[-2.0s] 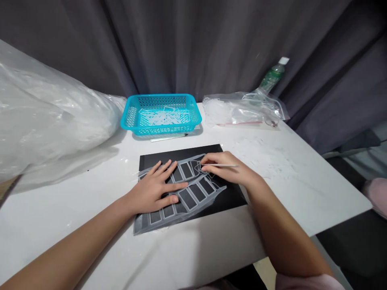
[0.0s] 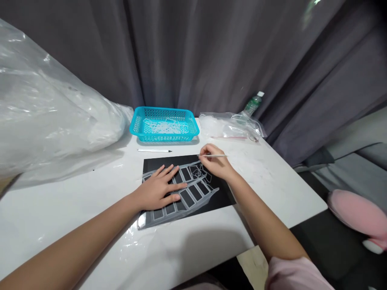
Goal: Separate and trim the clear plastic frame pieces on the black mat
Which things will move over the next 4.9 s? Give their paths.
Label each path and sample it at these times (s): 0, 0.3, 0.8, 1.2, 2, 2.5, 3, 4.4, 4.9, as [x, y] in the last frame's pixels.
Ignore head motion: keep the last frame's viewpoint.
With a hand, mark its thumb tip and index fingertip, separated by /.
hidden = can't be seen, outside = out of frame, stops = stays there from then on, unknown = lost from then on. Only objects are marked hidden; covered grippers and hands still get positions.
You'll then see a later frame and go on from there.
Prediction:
white pen-style craft knife: [213, 155] [210, 176] [207, 182] [204, 193] [213, 172] [210, 174] [213, 189] [212, 193] [209, 192]
small clear plastic rectangular frame: hidden hidden hidden [194, 168] [189, 175] [184, 179] [185, 183] [174, 187] [175, 186]
left hand: [179, 199]/[188, 185] [178, 198]/[187, 184] [179, 200]/[187, 184] [180, 198]/[185, 183] [176, 183]/[179, 168] [176, 181]/[179, 175] [166, 163]/[187, 173] [157, 165]/[185, 166] [166, 180]/[183, 165]
right hand: [200, 157]/[197, 155] [194, 183]/[188, 180] [194, 183]/[190, 185] [189, 186]/[188, 187] [202, 174]/[204, 176] [205, 179]/[203, 180] [190, 200]/[193, 198] [185, 191]/[183, 189] [182, 188]/[185, 191]

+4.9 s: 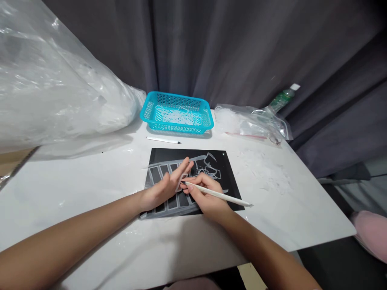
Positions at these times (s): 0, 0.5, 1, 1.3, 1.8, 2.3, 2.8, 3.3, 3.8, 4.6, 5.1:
white pen-style craft knife: [218, 194] [235, 187] [222, 183] [223, 188] [227, 186] [228, 189] [234, 203] [233, 204] [234, 192] [232, 202] [234, 207]
small clear plastic rectangular frame: [180, 182] [183, 178] [180, 193] [179, 193] [177, 193] [178, 193] [179, 193] [182, 191] [178, 192] stops
left hand: [171, 175]/[192, 160] [190, 180]/[187, 168] [193, 204]/[187, 163] [193, 205]/[191, 168] [191, 202]/[176, 194] [191, 203]/[177, 197] [191, 201]/[177, 196] [190, 197]/[177, 197] [188, 194]/[174, 196] stops
right hand: [188, 185]/[191, 189] [205, 173]/[208, 179] [196, 193]/[204, 195] [195, 195]/[203, 196] [199, 193]/[207, 194] [197, 196]/[206, 196] [198, 199]/[198, 204] [197, 195]/[197, 199] [200, 193]/[205, 196] [199, 198]/[200, 201] [202, 192]/[201, 196]

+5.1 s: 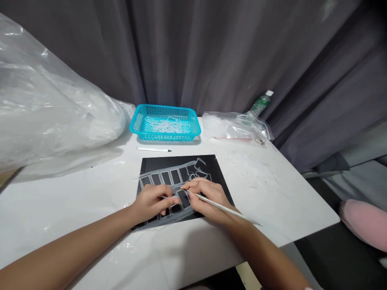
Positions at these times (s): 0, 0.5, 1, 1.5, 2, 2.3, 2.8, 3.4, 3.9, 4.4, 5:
white pen-style craft knife: [221, 207] [195, 221] [186, 142] [200, 174] [200, 182] [200, 185] [197, 185] [199, 189] [200, 175] [190, 185] [186, 204]
small clear plastic rectangular frame: [170, 200] [169, 199] [179, 132] hidden hidden hidden hidden hidden hidden hidden hidden
bunch of clear plastic frames: hidden hidden hidden hidden hidden hidden [180, 178] [180, 173] [172, 173] [167, 179] [167, 178]
left hand: [178, 200]/[166, 202] [176, 194]/[170, 193] [174, 187]/[173, 190] [176, 196]/[169, 197] [179, 200]/[179, 193] [179, 200]/[178, 193] [177, 197]/[174, 192] [175, 193]/[173, 190] [171, 194]/[165, 195] [160, 200]/[165, 191] [161, 200]/[165, 191]
right hand: [191, 196]/[190, 200] [176, 205]/[179, 207] [175, 133]/[180, 136] [179, 171]/[179, 173] [182, 187]/[183, 188] [183, 188]/[183, 190] [181, 186]/[183, 190] [188, 170]/[186, 173] [182, 172]/[181, 174] [171, 187]/[170, 188] [169, 191]/[168, 194]

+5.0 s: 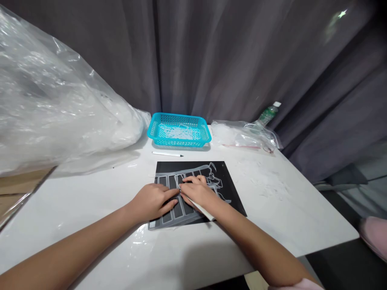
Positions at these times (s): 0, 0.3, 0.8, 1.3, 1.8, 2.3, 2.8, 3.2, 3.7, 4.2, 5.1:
white pen-style craft knife: [198, 206] [221, 170] [194, 192] [191, 198] [211, 179] [184, 200] [182, 201] [188, 200] [194, 204] [193, 214] [194, 232]
bunch of clear plastic frames: [181, 180] [214, 158] [172, 182] [172, 184] [202, 164] [161, 187] [160, 188] [172, 177] [170, 186] [164, 203] [167, 199]
left hand: [176, 201]/[179, 193] [176, 201]/[179, 194] [166, 192]/[169, 168] [169, 194]/[168, 169] [168, 193]/[168, 169] [156, 192]/[163, 167] [157, 193]/[164, 168] [157, 194]/[165, 168] [160, 192]/[170, 174] [158, 180]/[165, 171] unknown
right hand: [183, 193]/[181, 196] [213, 158]/[211, 159] [174, 193]/[174, 196] [174, 195]/[174, 198] [204, 167]/[201, 168] [164, 197]/[164, 200] [162, 198]/[163, 201] [180, 179]/[176, 178] [173, 194]/[174, 197] [169, 212]/[171, 216] [175, 204]/[172, 209]

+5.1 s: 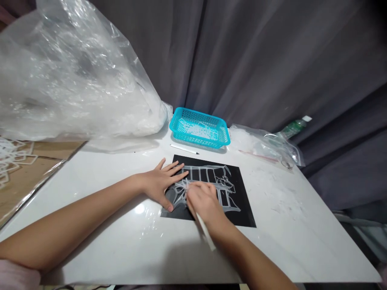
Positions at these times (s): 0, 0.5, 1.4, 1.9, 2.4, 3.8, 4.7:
white pen-style craft knife: [204, 227] [219, 208] [200, 238] [236, 204] [230, 212] [247, 220] [222, 223]
bunch of clear plastic frames: [182, 190] [196, 185] [185, 191] [213, 177] [202, 193] [218, 194] [211, 186]
right hand: [189, 197]/[185, 201] [201, 194]/[201, 198] [193, 205]/[187, 210] [218, 188]/[218, 190] [206, 203]/[209, 207] [223, 203]/[225, 209] [216, 197]/[213, 200]

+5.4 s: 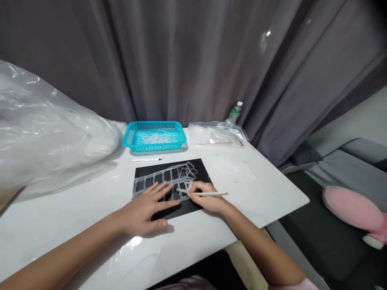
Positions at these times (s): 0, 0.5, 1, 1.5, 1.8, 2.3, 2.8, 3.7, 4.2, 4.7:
white pen-style craft knife: [209, 194] [202, 197] [201, 206] [197, 151] [177, 136] [191, 170] [186, 180] [227, 168] [252, 160] [245, 158]
clear plastic ladder-shaped sheet: [164, 186] [164, 186] [164, 186] [164, 186] [164, 186] [164, 186] [164, 186] [212, 170] [237, 161] [237, 171]
bunch of clear plastic frames: [184, 187] [183, 188] [185, 182] [183, 147] [162, 139] hidden hidden hidden hidden hidden
large clear plastic bag of scraps: [48, 135] [48, 135] [48, 135] [48, 135] [48, 135] [48, 135] [48, 135] [48, 135] [48, 135] outside
left hand: [166, 224]/[179, 200] [174, 214]/[183, 198] [174, 213]/[182, 199] [174, 216]/[183, 200] [173, 217]/[182, 200] [141, 173]/[143, 171] [162, 156]/[159, 154] [145, 131]/[142, 124] [24, 154]/[0, 139] outside
right hand: [191, 193]/[192, 195] [188, 199]/[189, 200] [195, 185]/[191, 187] [188, 154]/[187, 156] [165, 141]/[166, 143] [180, 165]/[177, 166] [175, 169]/[174, 173] unknown

